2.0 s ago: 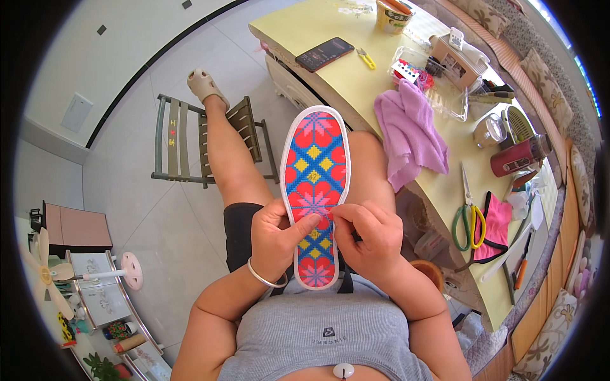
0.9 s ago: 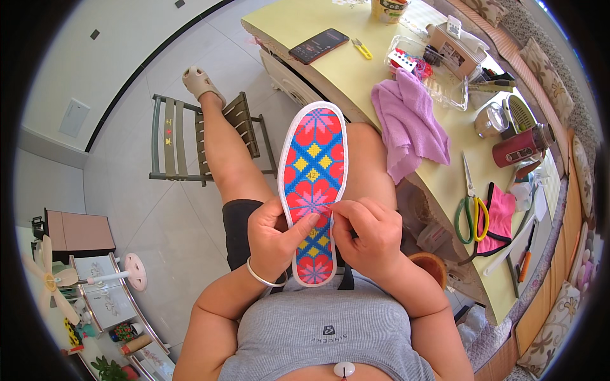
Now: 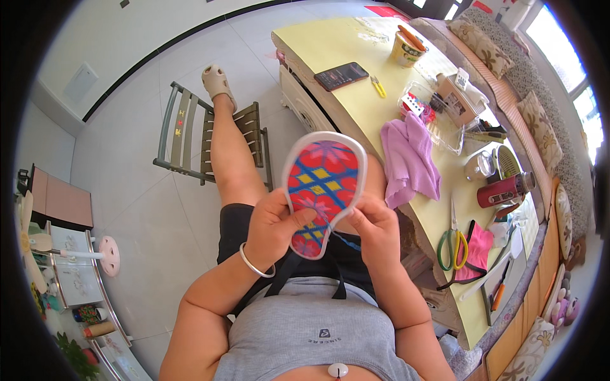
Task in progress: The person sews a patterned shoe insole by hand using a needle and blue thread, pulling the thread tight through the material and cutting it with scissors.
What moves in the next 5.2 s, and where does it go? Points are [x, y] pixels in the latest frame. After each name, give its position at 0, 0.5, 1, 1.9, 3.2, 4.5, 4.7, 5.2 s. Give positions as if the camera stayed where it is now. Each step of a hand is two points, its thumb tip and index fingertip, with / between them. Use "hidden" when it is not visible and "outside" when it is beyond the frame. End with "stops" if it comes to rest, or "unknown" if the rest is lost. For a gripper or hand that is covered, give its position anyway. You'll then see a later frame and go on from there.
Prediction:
patterned shoe insole: [318, 195] [315, 193] [230, 164] [284, 197] [246, 153] [278, 164] [264, 157] [287, 197]
needle with blue thread: [341, 238] [363, 198] [343, 201] [288, 209] hidden [344, 180] [340, 181] [301, 213]
left hand: [314, 213]/[314, 197] [301, 208]/[304, 187] [221, 161]/[234, 156] [279, 194]/[296, 205] [235, 154]/[227, 155] [276, 174]/[274, 163] [264, 167]/[262, 149] [282, 201]/[294, 205]
right hand: [345, 211]/[343, 202] [413, 181]/[406, 169] [492, 198]/[494, 191] [302, 218]/[302, 212] [483, 197]/[483, 187] [436, 189]/[435, 174] [453, 202]/[453, 181] [312, 206]/[315, 200]

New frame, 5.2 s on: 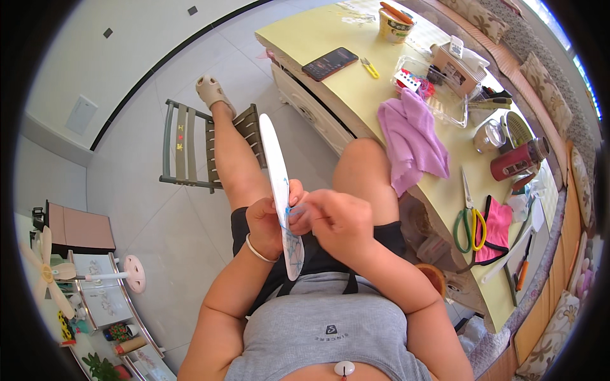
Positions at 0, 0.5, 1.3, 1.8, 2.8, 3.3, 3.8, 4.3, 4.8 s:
patterned shoe insole: [281, 197] [267, 185] [328, 237] [333, 252] [236, 162] [217, 158] [219, 154] [305, 215] [320, 231]
needle with blue thread: [297, 211] [330, 201] [339, 221] [374, 214] [370, 183] [369, 177] [370, 180] [379, 196] [326, 222]
left hand: [276, 202]/[290, 203] [257, 184]/[272, 182] [312, 232]/[317, 228] [320, 244]/[325, 243] [234, 165]/[228, 165] [213, 163]/[205, 167] [217, 162]/[212, 163] [285, 208]/[286, 206] [311, 232]/[314, 231]
right hand: [309, 203]/[309, 197] [391, 173]/[383, 167] [372, 217]/[366, 205] [423, 179]/[419, 178] [530, 216]/[529, 202] [546, 219]/[546, 216] [539, 223]/[539, 219] [451, 194]/[452, 184] [339, 221]/[339, 216]

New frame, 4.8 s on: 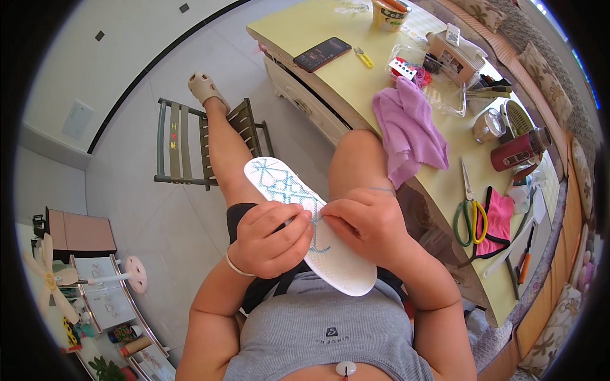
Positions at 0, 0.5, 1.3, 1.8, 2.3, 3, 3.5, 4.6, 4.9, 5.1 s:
patterned shoe insole: [313, 228] [312, 229] [318, 232] [321, 234] [279, 169] [270, 173] [297, 190] [314, 193] [342, 230] [347, 235]
needle with blue thread: [319, 218] [321, 220] [332, 218] [339, 214] [354, 195] [351, 177] [320, 198] [361, 185] stops
left hand: [304, 229]/[306, 228] [306, 236]/[308, 229] [308, 239]/[310, 232] [312, 237]/[315, 233] [251, 184]/[247, 180] [268, 178]/[265, 169] [297, 204]/[295, 193] [307, 220]/[303, 211] [307, 235]/[316, 222] [316, 235]/[319, 223]
right hand: [333, 216]/[332, 212] [334, 218]/[334, 214] [341, 224]/[337, 214] [354, 200]/[354, 198] [437, 176]/[428, 169] [436, 185]/[433, 167] [329, 210]/[326, 203] [324, 213]/[325, 205] [359, 233]/[345, 213] [374, 218]/[353, 206]

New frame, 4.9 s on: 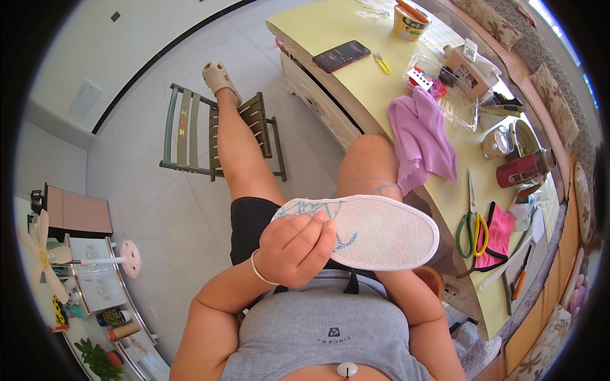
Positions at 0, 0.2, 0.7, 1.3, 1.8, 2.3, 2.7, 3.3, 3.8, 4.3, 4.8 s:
patterned shoe insole: [353, 231] [357, 236] [329, 207] [309, 182] [272, 160] [309, 182] [310, 182] [279, 162] [307, 178] [275, 157] [282, 167]
needle with blue thread: [367, 187] [369, 187] [375, 186] [367, 188] [388, 173] [385, 215] [329, 212] [343, 219] [327, 205] [328, 228] [366, 180]
left hand: [317, 234]/[329, 222] [325, 235]/[332, 223] [317, 213]/[319, 199] [297, 204]/[302, 177] [269, 172]/[273, 150] [312, 195]/[312, 179] [308, 196]/[306, 181] [280, 171]/[280, 159] [305, 190]/[306, 181] [276, 168]/[273, 152] [274, 170]/[276, 158]
right hand: [364, 237]/[351, 215] [379, 223]/[360, 209] [344, 207]/[336, 203] [395, 161]/[390, 158] [471, 196]/[469, 188] [430, 201]/[432, 195] [333, 217]/[337, 217] [384, 264]/[386, 253] [327, 211]/[335, 211] [359, 233]/[355, 232] [460, 181]/[457, 176]

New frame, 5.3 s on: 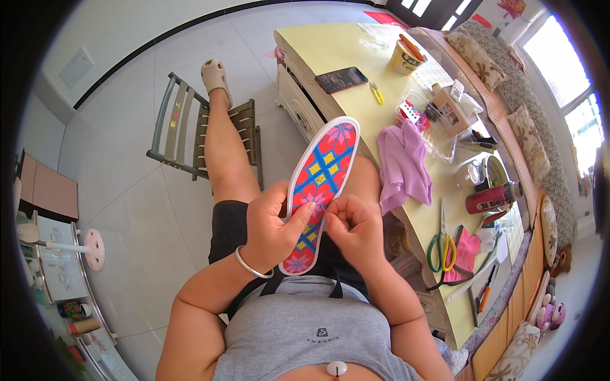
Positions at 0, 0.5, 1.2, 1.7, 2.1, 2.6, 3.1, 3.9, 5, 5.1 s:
patterned shoe insole: [317, 195] [284, 164] [232, 145] [311, 193] [282, 175] [241, 152] [258, 176] [278, 198] [318, 205] [314, 201]
needle with blue thread: [324, 211] [328, 224] [340, 181] [315, 205] [341, 194] [321, 181] [362, 225] [289, 211] hidden hidden
left hand: [313, 203]/[306, 199] [281, 173]/[279, 163] [223, 140]/[228, 128] [308, 200]/[305, 184] [281, 176]/[280, 164] [234, 146]/[238, 134] [255, 163]/[280, 171] [274, 194]/[299, 207] [318, 210]/[314, 190] [316, 204]/[312, 187]
right hand: [325, 216]/[330, 215] [355, 250]/[353, 248] [475, 221]/[472, 214] [318, 212]/[325, 199] [389, 210]/[384, 210] [449, 216]/[449, 207] [461, 210]/[466, 198] [304, 215]/[302, 213] [332, 212]/[326, 200] [335, 203]/[330, 193]

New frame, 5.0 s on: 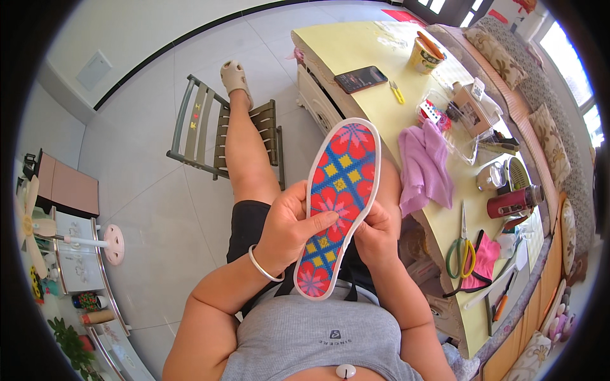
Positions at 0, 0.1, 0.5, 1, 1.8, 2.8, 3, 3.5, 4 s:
patterned shoe insole: [335, 208] [331, 204] [338, 201] [235, 150] [319, 191] [331, 195] [325, 191] [333, 195] [245, 163]
needle with blue thread: hidden hidden [340, 230] [378, 181] [337, 200] [336, 208] [351, 203] [382, 193] hidden
left hand: [334, 213]/[330, 193] [332, 207]/[329, 190] [338, 212]/[335, 199] [232, 152]/[226, 151] [323, 200]/[317, 192] [328, 208]/[323, 200] [320, 204]/[319, 183] [324, 216]/[327, 185] [236, 155]/[252, 152]
right hand: [349, 215]/[344, 203] [352, 206]/[347, 196] [348, 240]/[346, 235] [544, 235]/[543, 231] [346, 205]/[347, 203] [340, 211]/[347, 209] [362, 201]/[363, 194] [405, 182]/[399, 180] [503, 215]/[502, 208]

